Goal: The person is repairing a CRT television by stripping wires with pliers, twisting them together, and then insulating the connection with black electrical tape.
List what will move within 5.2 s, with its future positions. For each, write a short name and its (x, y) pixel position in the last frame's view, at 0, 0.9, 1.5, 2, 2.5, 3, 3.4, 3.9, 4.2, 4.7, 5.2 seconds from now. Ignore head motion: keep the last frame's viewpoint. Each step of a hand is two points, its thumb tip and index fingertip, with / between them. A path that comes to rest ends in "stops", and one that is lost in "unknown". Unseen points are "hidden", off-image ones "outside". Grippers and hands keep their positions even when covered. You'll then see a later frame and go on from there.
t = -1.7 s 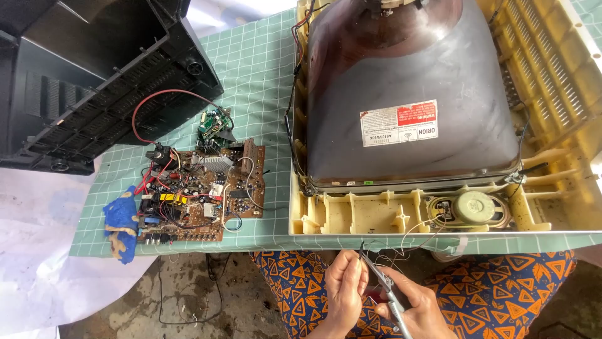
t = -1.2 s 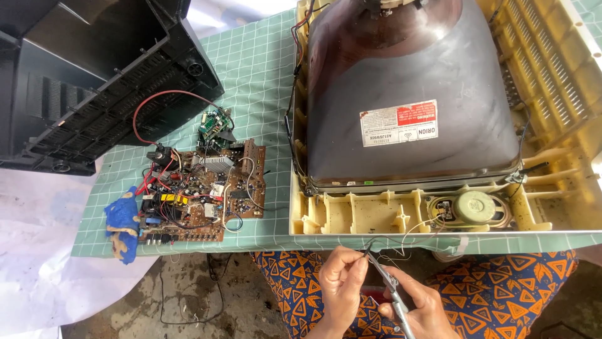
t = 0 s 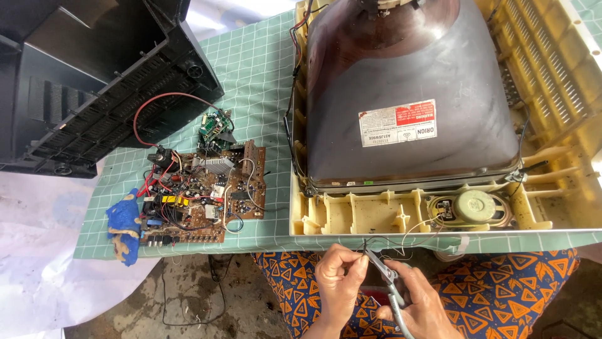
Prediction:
left hand: (364, 258)/(364, 265) (363, 261)/(362, 264) (361, 257)/(357, 263) (363, 256)/(363, 260) (367, 262)/(367, 254) (370, 265)/(370, 259) (372, 269)/(372, 264) (370, 271)/(372, 264) (370, 269)/(372, 263) (367, 268)/(369, 262) (362, 266)/(368, 257)
right hand: (378, 313)/(387, 261) (377, 304)/(390, 263) (380, 301)/(404, 260) (376, 297)/(398, 256) (377, 300)/(394, 253) (374, 305)/(397, 253) (381, 292)/(405, 255) (381, 294)/(399, 260) (383, 293)/(398, 261) (381, 300)/(393, 263) (388, 308)/(386, 271)

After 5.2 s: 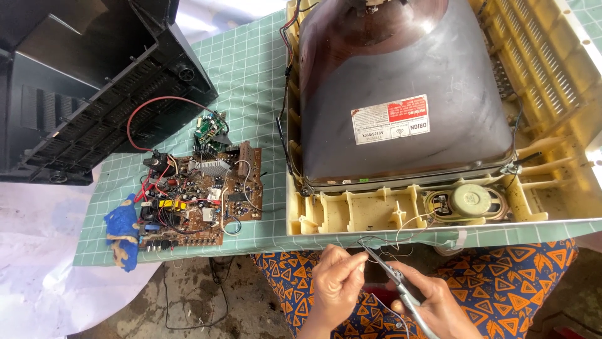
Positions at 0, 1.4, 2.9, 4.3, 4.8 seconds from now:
left hand: (360, 264)/(366, 255) (361, 256)/(364, 258) (345, 250)/(350, 239) (356, 252)/(357, 254) (356, 255)/(360, 259)
right hand: (388, 304)/(385, 268) (401, 304)/(382, 274) (390, 313)/(380, 277) (394, 311)/(389, 269) (394, 302)/(389, 267)

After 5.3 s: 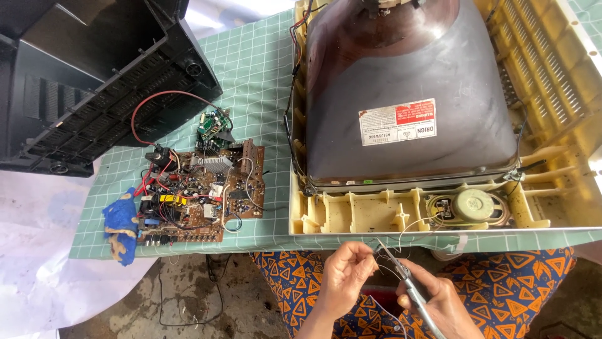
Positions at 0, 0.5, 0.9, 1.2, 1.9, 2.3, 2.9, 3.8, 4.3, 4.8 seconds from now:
gray-handled scissors: (405, 277) (401, 281) (395, 288) (399, 303) (485, 276) outside outside outside stops
thin speaker wires: (387, 248) (385, 243) (385, 247) (378, 248) (395, 256) (399, 240) (387, 242) (374, 259) (365, 271) (365, 273)
left hand: (373, 262)/(374, 259) (360, 249)/(361, 255) (347, 242)/(349, 249) (329, 231)/(333, 236) (350, 241)/(364, 238) (328, 223)/(335, 205) (327, 232)/(334, 220) (323, 278)/(332, 264) (316, 288)/(325, 272) (304, 292)/(312, 278)
right hand: (395, 298)/(394, 262) (393, 304)/(389, 266) (389, 314)/(384, 274) (389, 323)/(382, 289) (481, 299)/(469, 256) outside outside unknown

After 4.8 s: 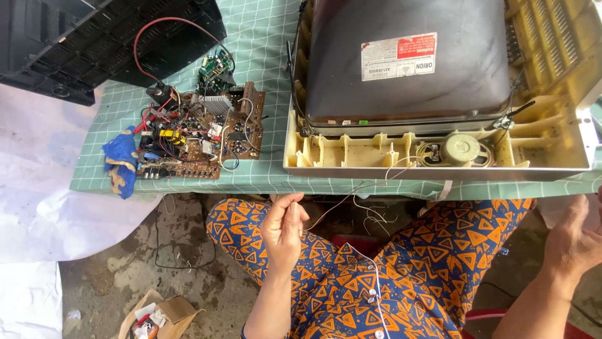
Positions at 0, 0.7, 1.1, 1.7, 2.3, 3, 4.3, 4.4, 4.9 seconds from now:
thin speaker wires: (354, 195) (352, 197) (351, 202) (355, 193) (369, 209) (395, 143) (383, 144) stops
left hand: (295, 207)/(303, 198) (297, 211)/(306, 201) (302, 208)/(310, 195) (319, 201)/(326, 184) (346, 182)/(356, 177) (391, 146)/(398, 140) (378, 139)/(380, 138) (379, 140)/(381, 139) (383, 144)/(381, 143)
right hand: (581, 200)/(599, 192) (553, 210)/(562, 203) (551, 214)/(557, 206) (546, 219)/(550, 210) (474, 206)/(475, 197) (402, 149)/(404, 134) (390, 153)/(389, 147) stops

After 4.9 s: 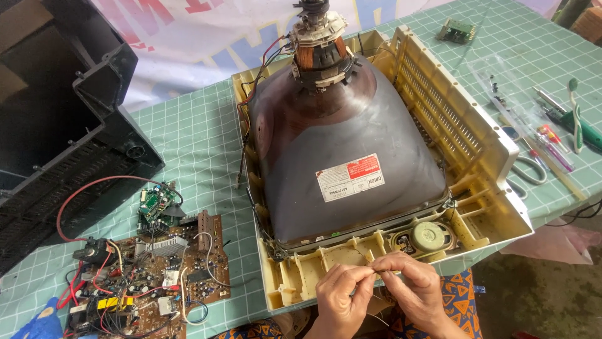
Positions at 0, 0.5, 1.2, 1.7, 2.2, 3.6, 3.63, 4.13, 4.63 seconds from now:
thin speaker wires: (373, 269) (373, 271) (380, 277) (378, 279) (371, 282) (357, 293) (356, 291) (380, 296) (381, 295)
left hand: (374, 272)/(372, 272) (372, 273)/(371, 274) (379, 284)/(378, 290) (342, 275)/(347, 275) (331, 276)/(336, 274) (282, 272)/(287, 269) (283, 272)/(289, 270) (352, 289)/(358, 293) (341, 290)/(345, 290)
right hand: (382, 271)/(375, 269) (382, 273)/(373, 269) (390, 276)/(386, 277) (416, 284)/(412, 274) (403, 271)/(403, 262) (375, 328)/(390, 334) (374, 329)/(390, 335) (386, 320)/(399, 323) (363, 327)/(369, 321)

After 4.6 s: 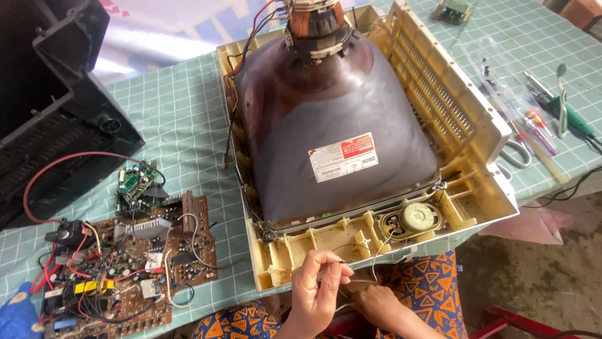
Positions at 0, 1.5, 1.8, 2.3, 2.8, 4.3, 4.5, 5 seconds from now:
thin speaker wires: (372, 272) (427, 264) (437, 255) (426, 260) (401, 264) hidden (372, 238) (376, 265)
black electrical tape roll: (503, 117) (503, 117) (503, 117) (503, 117) (503, 117) (492, 120) (510, 118) (508, 212)
right hand: (351, 303)/(357, 298) (448, 269)/(433, 264) (458, 262)/(448, 244) (436, 266)/(435, 250) (413, 271)/(405, 258) (491, 129)/(489, 125) (513, 129)/(509, 124) (500, 231)/(508, 228)

